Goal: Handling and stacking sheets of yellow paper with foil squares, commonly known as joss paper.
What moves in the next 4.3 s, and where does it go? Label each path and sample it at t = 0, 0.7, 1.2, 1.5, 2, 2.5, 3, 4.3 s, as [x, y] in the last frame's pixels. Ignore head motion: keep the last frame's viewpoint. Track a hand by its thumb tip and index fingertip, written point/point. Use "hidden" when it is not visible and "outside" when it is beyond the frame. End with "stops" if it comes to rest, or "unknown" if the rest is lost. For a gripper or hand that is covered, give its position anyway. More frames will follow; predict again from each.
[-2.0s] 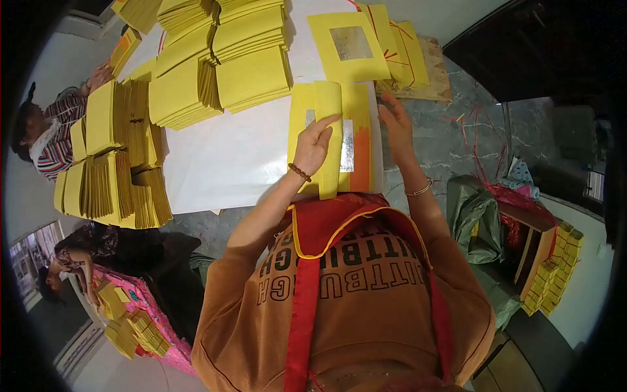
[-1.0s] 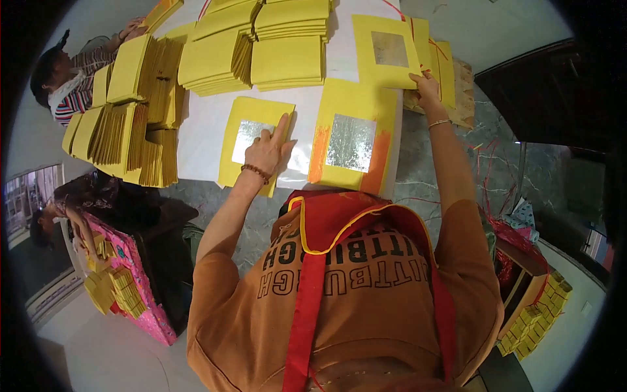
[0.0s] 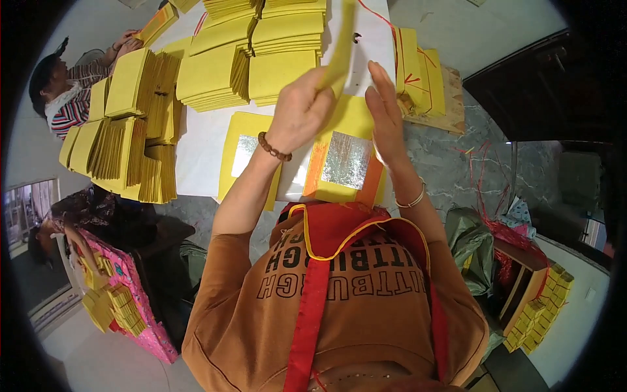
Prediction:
stack of yellow joss paper with silver foil: [341, 47] [340, 125] [335, 127] [337, 128] [353, 120] [372, 61] [355, 55] [356, 65]
single yellow joss sheet with silver foil: hidden hidden hidden hidden [320, 113] [202, 128] [226, 151] hidden
left hand: [326, 89]/[336, 73] [351, 137]/[352, 122] [360, 150]/[355, 114] [357, 148]/[353, 113] [317, 113]/[318, 109] [182, 137]/[179, 126] [244, 170]/[249, 141] [220, 164]/[220, 153]
right hand: [369, 92]/[369, 67] [370, 121]/[344, 119] [357, 121]/[333, 115] [364, 123]/[337, 116] [370, 118]/[347, 111] [389, 64]/[381, 63] [359, 72]/[360, 60] [276, 128]/[297, 89]

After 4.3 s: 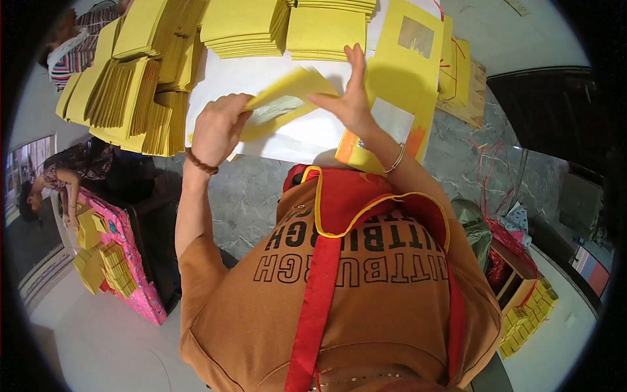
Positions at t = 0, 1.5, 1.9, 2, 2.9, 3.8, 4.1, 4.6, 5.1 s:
yellow joss paper bundle with silver foil: [284, 103] [394, 101] [404, 123] [402, 127] [426, 113] [420, 110] [412, 120] [403, 134] [401, 125]
left hand: [246, 117]/[248, 105] [347, 101]/[338, 66] [352, 117]/[378, 95] [356, 116]/[385, 105] [385, 112]/[385, 82] [375, 100]/[375, 77] [352, 95]/[362, 73] [365, 138]/[378, 130] [361, 128]/[360, 119]
right hand: [317, 87]/[347, 49] [412, 111]/[406, 98] [416, 131]/[410, 115] [414, 133]/[409, 116] [420, 136]/[426, 121] [427, 130]/[423, 116] [420, 134]/[414, 120] [430, 146]/[424, 132] [410, 152]/[411, 140]

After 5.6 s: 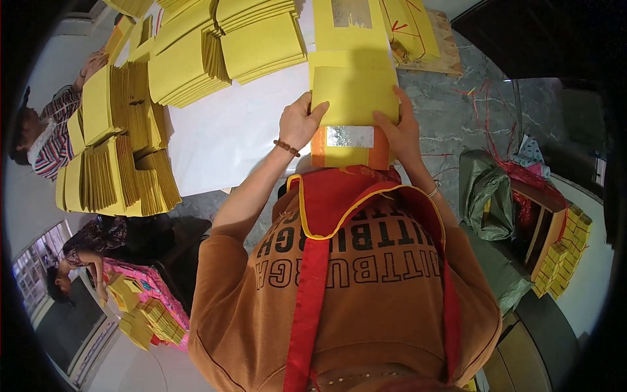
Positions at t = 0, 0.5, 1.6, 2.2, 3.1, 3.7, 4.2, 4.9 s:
yellow joss paper bundle with silver foil: [355, 96] [353, 94] [353, 91] [260, 38] [265, 43] stops
left hand: [325, 106]/[318, 108] [327, 104]/[310, 88] [351, 126]/[362, 101] [244, 55]/[256, 32] [281, 67]/[269, 43] [310, 106]/[295, 84] [322, 112]/[309, 95] [342, 154]/[356, 140]
right hand: [379, 112]/[387, 92] [377, 111]/[382, 95] [388, 113]/[391, 98] [401, 110]/[391, 101] [400, 113]/[393, 105] [404, 114]/[394, 104] [409, 111]/[389, 98] [384, 124]/[378, 118]

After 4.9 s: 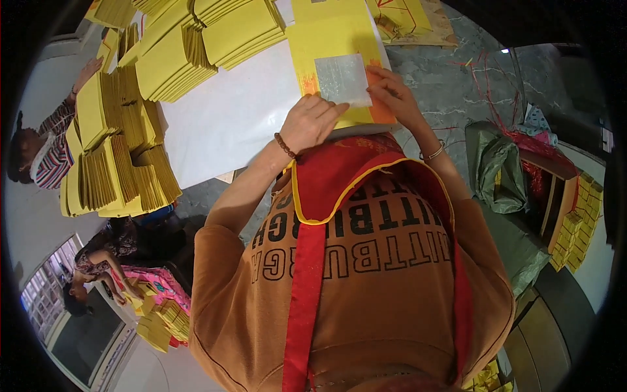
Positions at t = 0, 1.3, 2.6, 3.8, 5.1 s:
left hand: [335, 124]/[347, 106] [330, 124]/[345, 114] [335, 106]/[333, 105] [328, 102]/[330, 103] [343, 131]/[358, 110]
right hand: [375, 89]/[368, 84] [400, 72]/[379, 63] [387, 80]/[373, 79] [376, 105]/[374, 78] [380, 92]/[375, 77]

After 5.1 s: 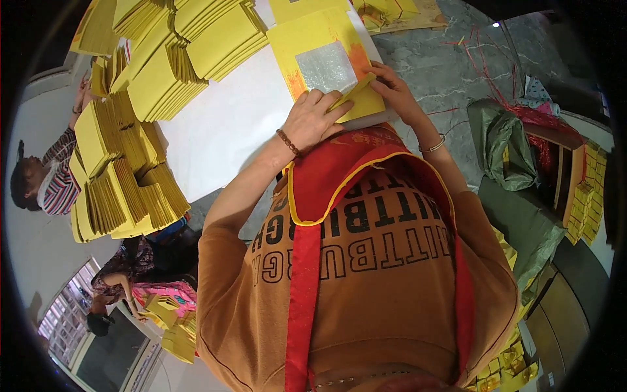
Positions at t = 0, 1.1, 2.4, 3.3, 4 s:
left hand: [340, 127]/[351, 104] [299, 105]/[301, 78] [301, 81]/[295, 81] [349, 109]/[345, 72] [334, 98]/[339, 67]
right hand: [372, 83]/[364, 69] [366, 89]/[367, 76] [360, 70]/[368, 57] [352, 83]/[368, 54] [377, 74]/[371, 61]

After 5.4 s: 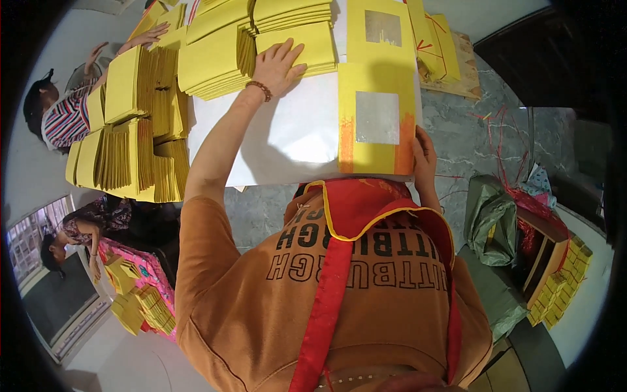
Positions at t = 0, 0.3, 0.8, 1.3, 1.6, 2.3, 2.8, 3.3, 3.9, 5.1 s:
left hand: [305, 66]/[301, 44] [293, 56]/[291, 39] [298, 55]/[299, 37] [354, 169]/[371, 143] [362, 166]/[371, 152] [360, 142]/[359, 140] [359, 140]/[357, 140] [357, 139]/[356, 136] [337, 135]/[359, 126] [360, 123]/[363, 97]
right hand: [417, 140]/[419, 128] [464, 159]/[455, 148] [477, 203]/[471, 194] [427, 142]/[426, 128] [408, 135]/[404, 125] [408, 136]/[403, 128] [409, 135]/[404, 128] [404, 144]/[404, 129] [406, 142]/[408, 130] [403, 119]/[413, 108]

